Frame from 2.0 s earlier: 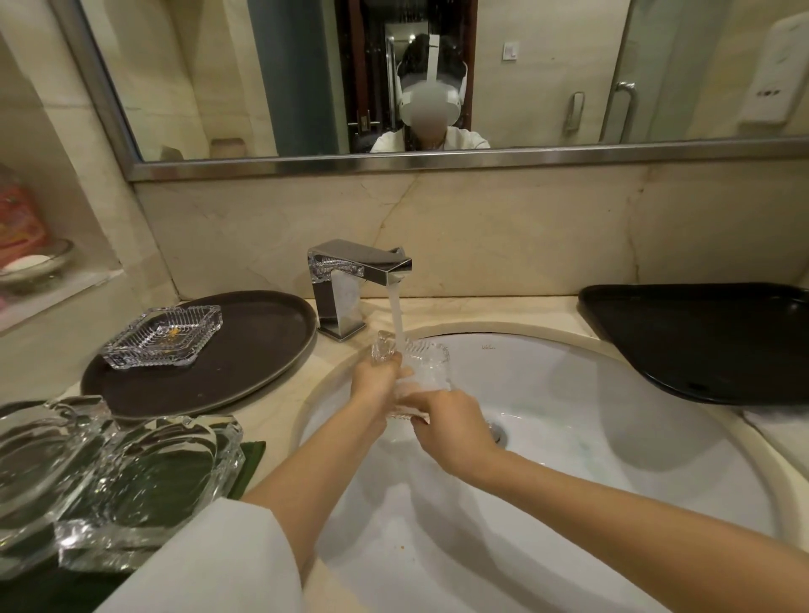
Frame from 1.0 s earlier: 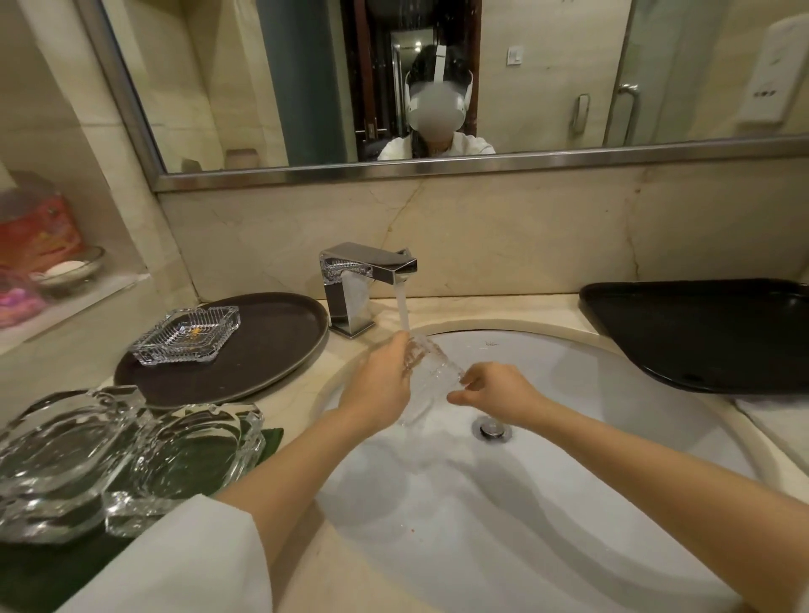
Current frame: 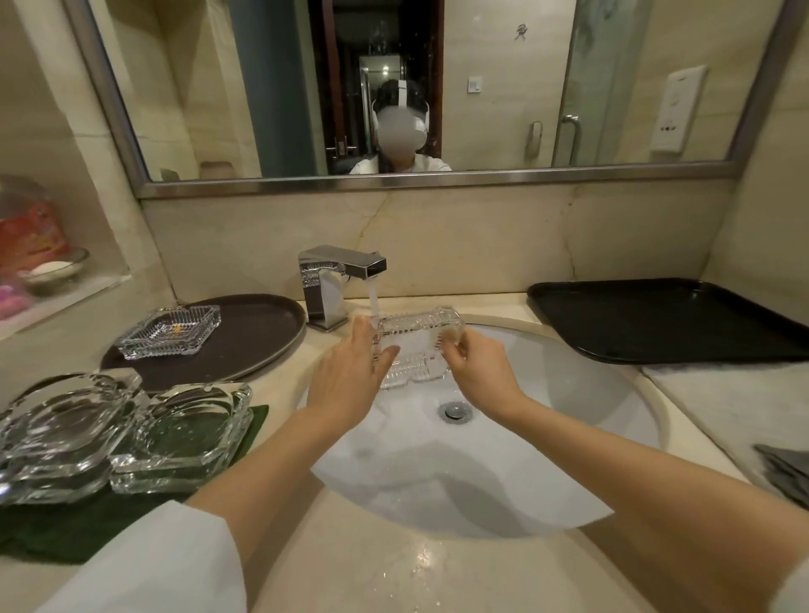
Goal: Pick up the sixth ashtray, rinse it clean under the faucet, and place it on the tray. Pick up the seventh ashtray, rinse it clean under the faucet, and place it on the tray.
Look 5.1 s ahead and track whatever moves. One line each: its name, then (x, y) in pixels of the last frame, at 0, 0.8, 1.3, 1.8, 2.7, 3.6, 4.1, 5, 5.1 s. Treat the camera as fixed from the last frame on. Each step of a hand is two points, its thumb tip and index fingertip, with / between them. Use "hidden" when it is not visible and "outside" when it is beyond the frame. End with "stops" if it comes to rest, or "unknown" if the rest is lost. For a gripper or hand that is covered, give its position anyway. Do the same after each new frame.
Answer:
square ribbed glass ashtray: (416, 346) (647, 344) (722, 401) stops
square ribbed glass ashtray: (171, 331) (171, 331) (171, 331) (171, 331) (171, 331) (165, 331) (201, 294) (421, 355) (421, 356)
left hand: (394, 338)/(366, 314) (640, 348)/(634, 358) (728, 384)/(697, 388) (704, 359)/(672, 351) (303, 340)/(288, 310) (141, 322)/(142, 335) (183, 301)/(185, 298) (428, 352)/(382, 324) (424, 341)/(383, 326)
right hand: (444, 328)/(453, 359) (705, 310)/(712, 342) (798, 374)/outside (744, 350)/(746, 328) (314, 334)/(314, 325) (190, 323)/(201, 327) (235, 284)/(247, 285) (449, 350)/(448, 339) (449, 347)/(448, 330)

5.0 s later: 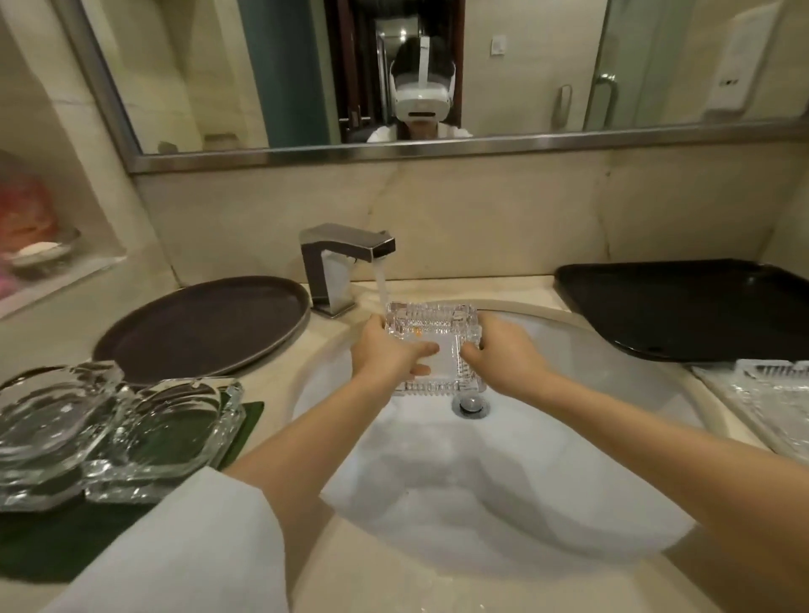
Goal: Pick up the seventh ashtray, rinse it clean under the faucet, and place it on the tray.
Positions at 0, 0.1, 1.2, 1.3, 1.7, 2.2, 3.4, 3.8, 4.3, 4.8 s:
square ribbed glass ashtray: (434, 348) (434, 346) (427, 332) (425, 334) (421, 342) (411, 348) (400, 350) (400, 349) (397, 348) (406, 344)
left hand: (441, 345)/(391, 311) (438, 332)/(393, 313) (393, 315)/(400, 318) (392, 320)/(400, 321) (396, 329)/(397, 333) (385, 346)/(392, 341) (375, 334)/(379, 335) (376, 336)/(385, 334) (368, 332)/(368, 316) (381, 335)/(388, 319)
right hand: (466, 342)/(465, 329) (466, 339)/(464, 318) (462, 326)/(468, 324) (460, 329)/(465, 324) (454, 330)/(460, 330) (434, 327)/(437, 313) (393, 403)/(405, 394) (372, 400)/(376, 347) (393, 389)/(390, 378) (383, 400)/(386, 376)

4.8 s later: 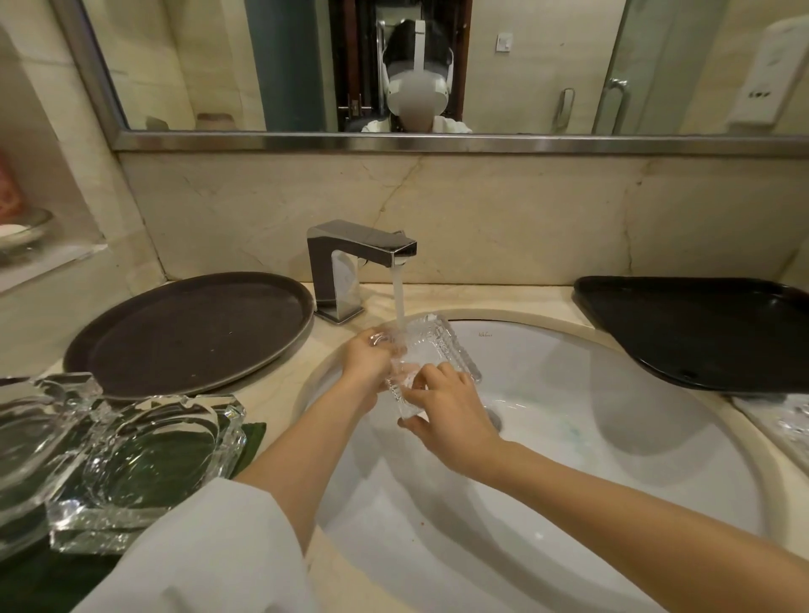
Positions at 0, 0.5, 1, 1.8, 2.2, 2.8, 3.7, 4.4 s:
square ribbed glass ashtray: (427, 361) (412, 376) (419, 378) (410, 364) (409, 375) (422, 374) (402, 359) (423, 368)
left hand: (392, 345)/(401, 329) (403, 359)/(396, 333) (393, 359)/(387, 335) (383, 372)/(392, 362) (411, 356)/(411, 363) (412, 359)/(416, 350) (390, 326)/(424, 367) (393, 329)/(408, 342)
right hand: (396, 419)/(398, 392) (410, 364)/(413, 333) (420, 351)/(415, 340) (447, 360)/(424, 342) (440, 382)/(416, 351) (422, 336)/(418, 372) (401, 370)/(411, 358) (385, 399)/(401, 382)

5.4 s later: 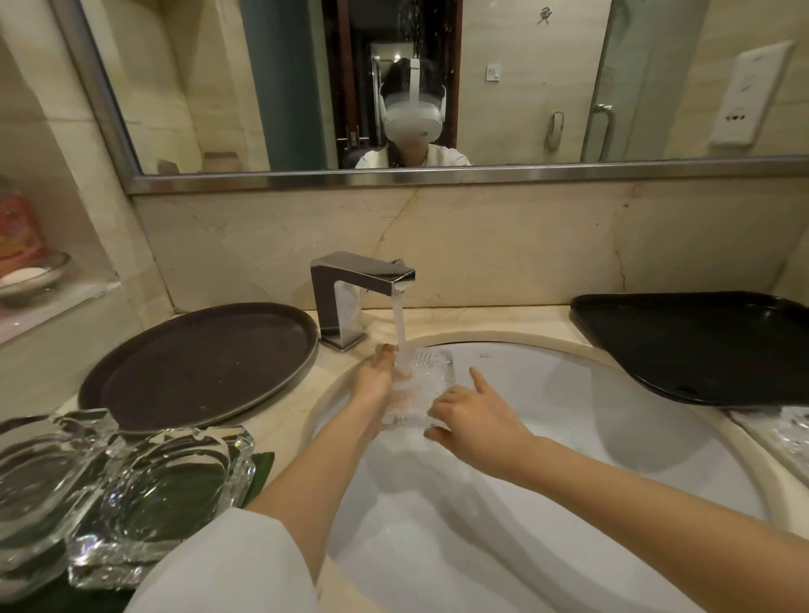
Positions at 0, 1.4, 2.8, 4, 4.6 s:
square ribbed glass ashtray: (418, 386) (418, 388) (460, 359) (518, 412) (779, 379)
left hand: (387, 347)/(404, 357) (406, 376)/(408, 365) (436, 369)/(442, 347) (507, 417)/(491, 425) (801, 386)/(765, 400)
right hand: (421, 428)/(432, 420) (420, 418)/(433, 407) (517, 371)/(490, 346) (560, 404)/(568, 403) outside

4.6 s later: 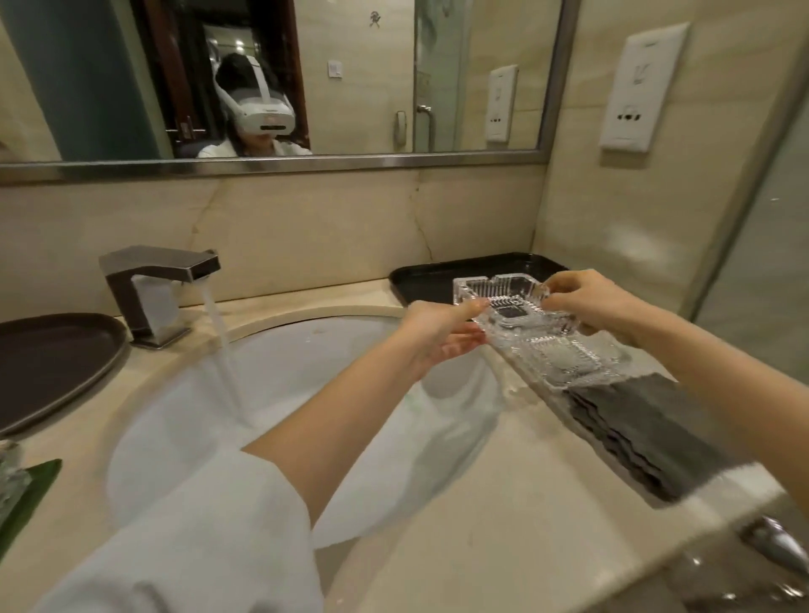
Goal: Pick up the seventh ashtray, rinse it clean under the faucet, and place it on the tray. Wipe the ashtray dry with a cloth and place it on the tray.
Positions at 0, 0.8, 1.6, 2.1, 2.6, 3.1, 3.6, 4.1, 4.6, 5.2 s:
square ribbed glass ashtray: (508, 307) (558, 333) (558, 323) (558, 323) (558, 323) (558, 323) (558, 323) (552, 329) (451, 305) (342, 357)
dark gray cloth: (647, 435) (647, 435) (647, 435) (647, 435) (647, 435) (647, 435) (650, 433) (710, 347) (629, 245) (327, 318)
left hand: (488, 304)/(480, 319) (538, 320)/(522, 330) (227, 327)/(237, 316) (203, 345)/(212, 336) (241, 328)/(259, 340) (420, 354)/(419, 360) (541, 316)/(523, 325) (552, 329)/(524, 327) (428, 323)/(429, 311) (301, 327)/(316, 314)
right hand: (543, 302)/(535, 301) (585, 322)/(587, 308) (277, 276)/(261, 257) (216, 254)/(202, 261) (264, 293)/(256, 301) (496, 356)/(485, 350) (612, 412)/(606, 396) (728, 295)/(719, 301) (650, 227)/(647, 226) (328, 323)/(336, 301)

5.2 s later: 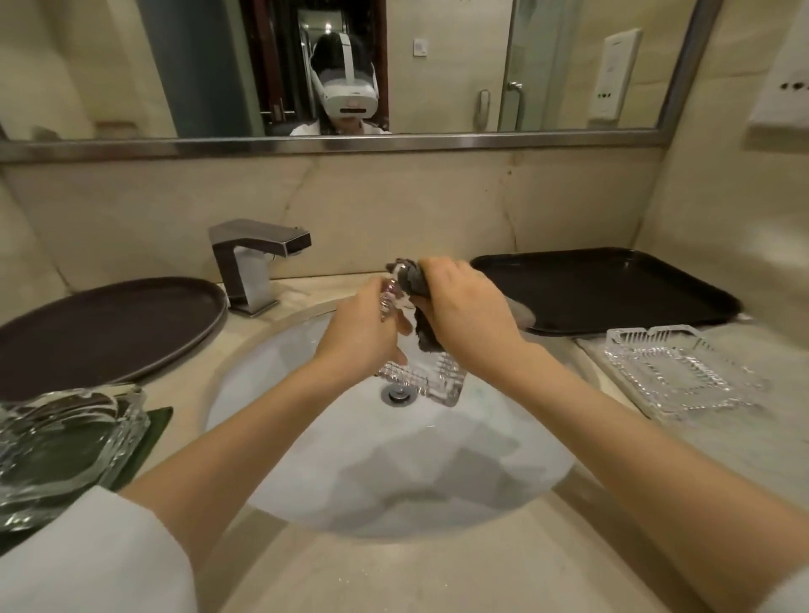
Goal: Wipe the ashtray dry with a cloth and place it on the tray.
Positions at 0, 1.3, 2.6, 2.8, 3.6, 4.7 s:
square ribbed glass ashtray: (421, 344) (414, 280) (414, 331) (434, 302) (403, 289) (411, 305)
dark gray cloth: (423, 303) (500, 290) (443, 307) (463, 285) (425, 311) (433, 290)
left hand: (388, 310)/(404, 298) (370, 259)/(369, 228) (387, 289)/(395, 294) (404, 288)/(413, 295) (371, 281)/(357, 278) (387, 297)/(379, 274)
right hand: (415, 308)/(425, 286) (519, 258)/(512, 246) (460, 259)/(431, 267) (479, 257)/(426, 261) (442, 262)/(409, 262) (427, 265)/(439, 277)

